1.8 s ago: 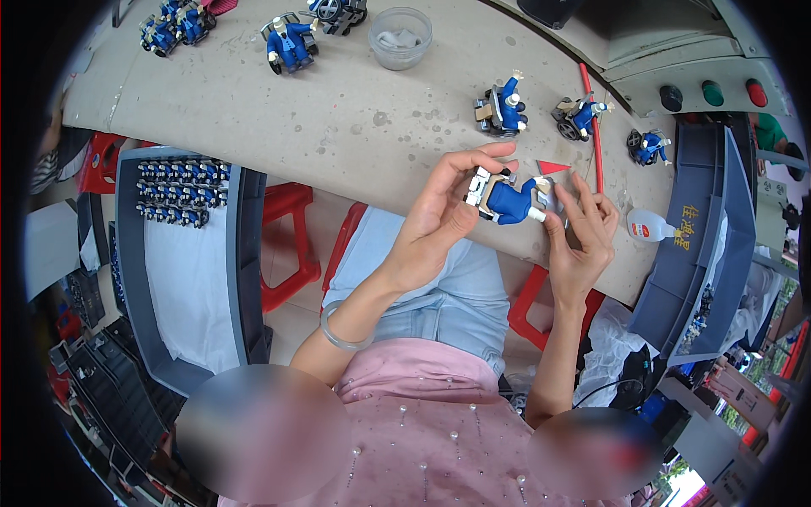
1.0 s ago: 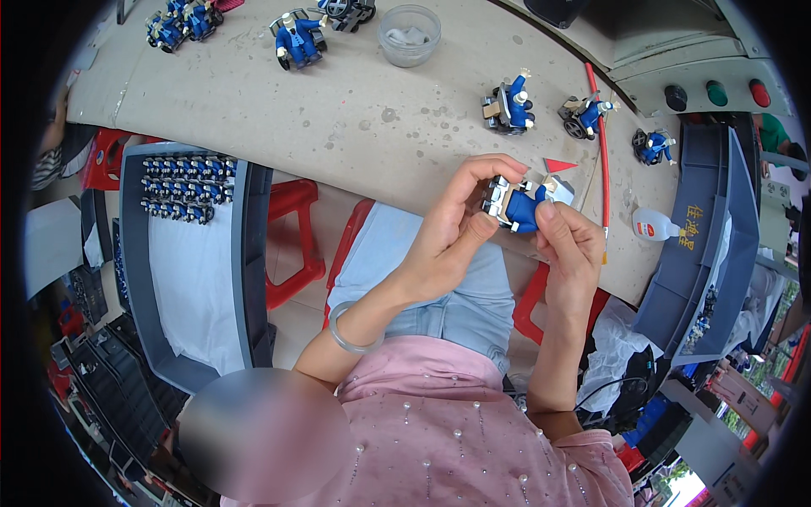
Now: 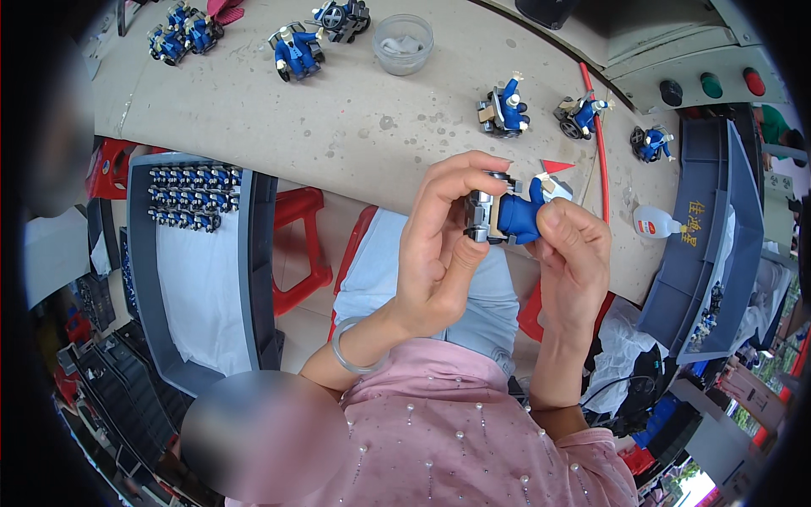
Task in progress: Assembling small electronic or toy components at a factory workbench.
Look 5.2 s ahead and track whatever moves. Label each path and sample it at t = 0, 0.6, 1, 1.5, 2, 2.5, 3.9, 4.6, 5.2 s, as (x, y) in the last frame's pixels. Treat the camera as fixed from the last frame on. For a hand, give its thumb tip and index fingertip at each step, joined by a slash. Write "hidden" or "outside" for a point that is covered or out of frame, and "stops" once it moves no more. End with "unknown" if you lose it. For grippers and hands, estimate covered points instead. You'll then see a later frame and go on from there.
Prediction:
blue-suited toy figure: (521, 215) (517, 220) (612, 198) (504, 179) (503, 163) stops
gray toy wheelchair with tan seat: (484, 214) (480, 221) (358, 170) (410, 175) (430, 193) (456, 212) (475, 234) (455, 245) (463, 235)
left hand: (493, 237)/(499, 181) (484, 246)/(480, 181) (382, 214)/(364, 148) (385, 187)/(410, 133) (407, 197)/(428, 145) (435, 219)/(466, 174) (454, 226)/(466, 213) (440, 230)/(440, 238) (441, 224)/(458, 189)
right hand: (548, 206)/(541, 252) (547, 207)/(542, 252) (644, 196)/(623, 218) (502, 193)/(531, 219) (448, 228)/(482, 159) (447, 245)/(489, 180) (510, 238)/(466, 210) (462, 280)/(472, 192) (461, 268)/(483, 206)

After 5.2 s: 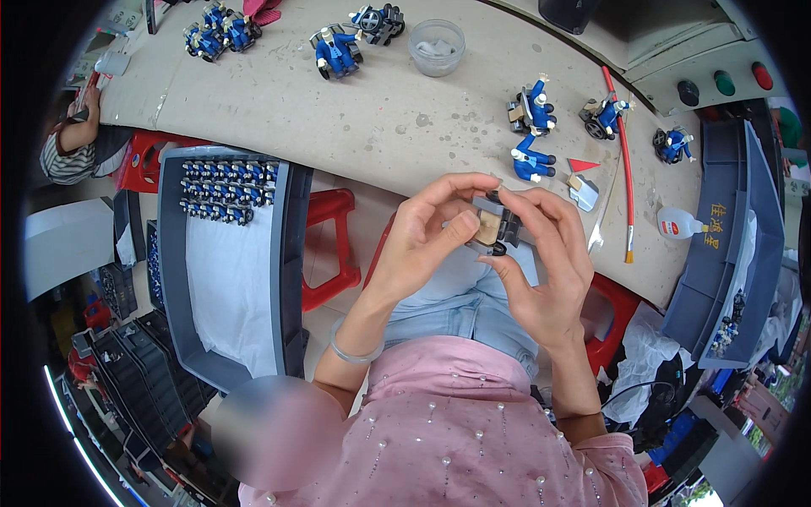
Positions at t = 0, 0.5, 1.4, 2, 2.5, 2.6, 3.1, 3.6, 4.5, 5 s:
gray toy wheelchair with tan seat: (494, 224) (491, 230) (476, 204) (472, 196) (462, 197) (461, 196) (465, 196) stops
blue toy figure in wheelchair: (531, 109) (531, 109) (531, 109) (530, 88) (516, 90) (515, 88) (523, 94) (518, 112) (541, 122) (527, 107)
left hand: (474, 212)/(490, 182) (480, 226)/(498, 196) (466, 204)/(487, 177) (467, 190)/(490, 170) (455, 185)/(485, 170) stops
right hand: (492, 257)/(513, 195) (493, 265)/(509, 199) (564, 181)/(567, 128) (520, 95)/(533, 59) (531, 77)/(525, 59) (529, 68)/(525, 56) (541, 62)/(519, 60) (539, 80)/(515, 68) (556, 86)/(516, 77) (549, 75)/(523, 66)

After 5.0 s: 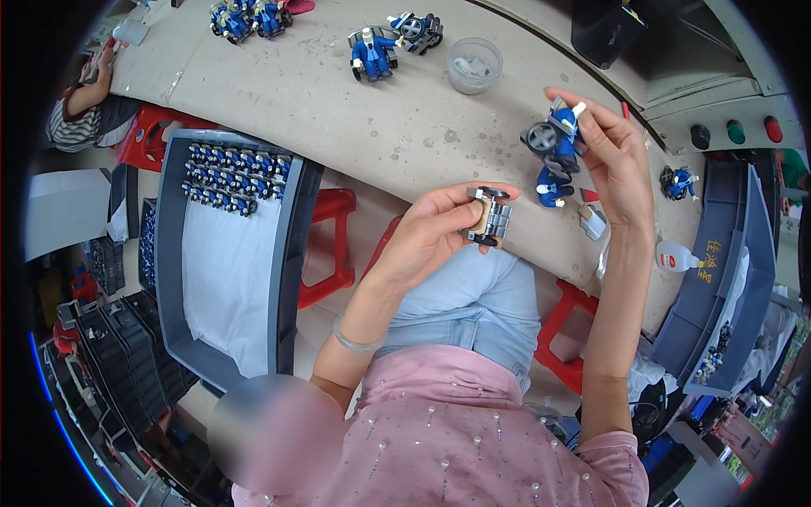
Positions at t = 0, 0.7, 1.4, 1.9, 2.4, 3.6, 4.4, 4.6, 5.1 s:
gray toy wheelchair with tan seat: (490, 217) (485, 213) (496, 223) (499, 223) (516, 212) (519, 242) (524, 254) stops
blue toy figure in wheelchair: (555, 138) (549, 120) stops
left hand: (481, 205)/(510, 192) (476, 204)/(505, 193) (492, 231)/(505, 196) (492, 236)/(486, 207) (507, 234)/(490, 211) (539, 278)/(512, 219) (533, 282)/(514, 240) (532, 276)/(513, 234) (519, 242)/(523, 240)
right hand: (581, 111)/(556, 98) (582, 121)/(581, 94) (503, 258)/(524, 210) (513, 253)/(529, 209) (507, 231)/(524, 216) (520, 246)/(522, 241) (529, 251)/(524, 246) (536, 253)/(526, 242) (529, 281)/(543, 250)

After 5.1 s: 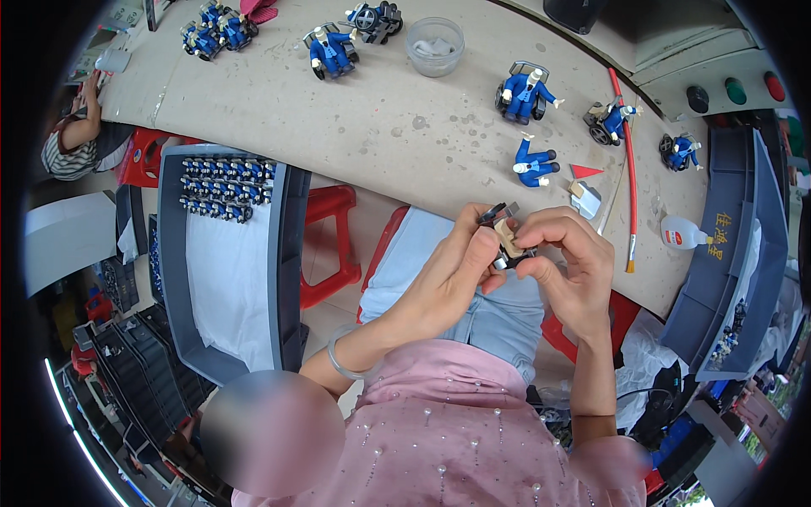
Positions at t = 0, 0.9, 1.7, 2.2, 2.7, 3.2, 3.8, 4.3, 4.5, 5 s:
left hand: (494, 228)/(505, 225) (502, 250)/(513, 224) (530, 266)/(501, 196) (513, 266)/(502, 192) (504, 261)/(498, 193) (522, 262)/(500, 191) (511, 261)/(500, 195) (504, 266)/(504, 194) (511, 266)/(506, 193) (518, 261)/(506, 197)
right hand: (512, 269)/(525, 235) (528, 258)/(526, 243) (525, 249)/(535, 222) (515, 242)/(525, 229) (518, 240)/(524, 230) (517, 241)/(523, 225) (515, 245)/(518, 230) (520, 247)/(524, 234) stops

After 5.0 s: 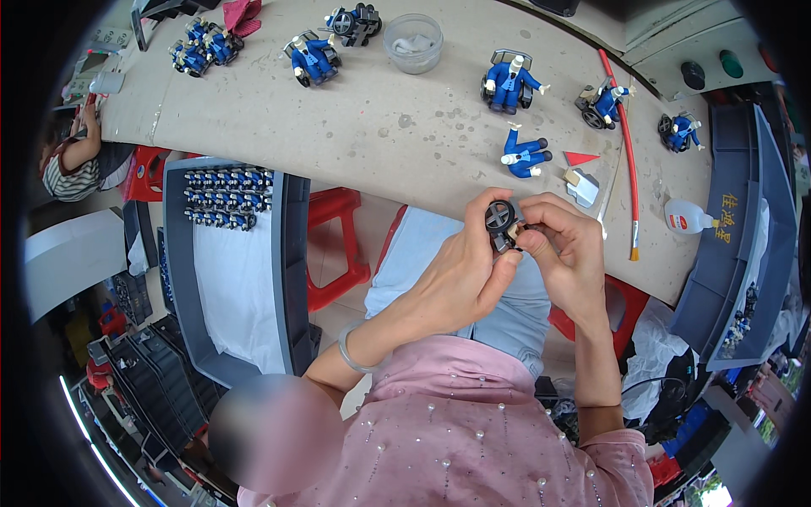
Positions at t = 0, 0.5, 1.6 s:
gray toy wheelchair with tan seat: (503, 224) (511, 223) (532, 218)
left hand: (513, 254)/(498, 189) (517, 253)/(499, 189) (556, 270)/(495, 168)
right hand: (518, 235)/(518, 223) (519, 235)/(516, 224) (535, 230)/(516, 200)

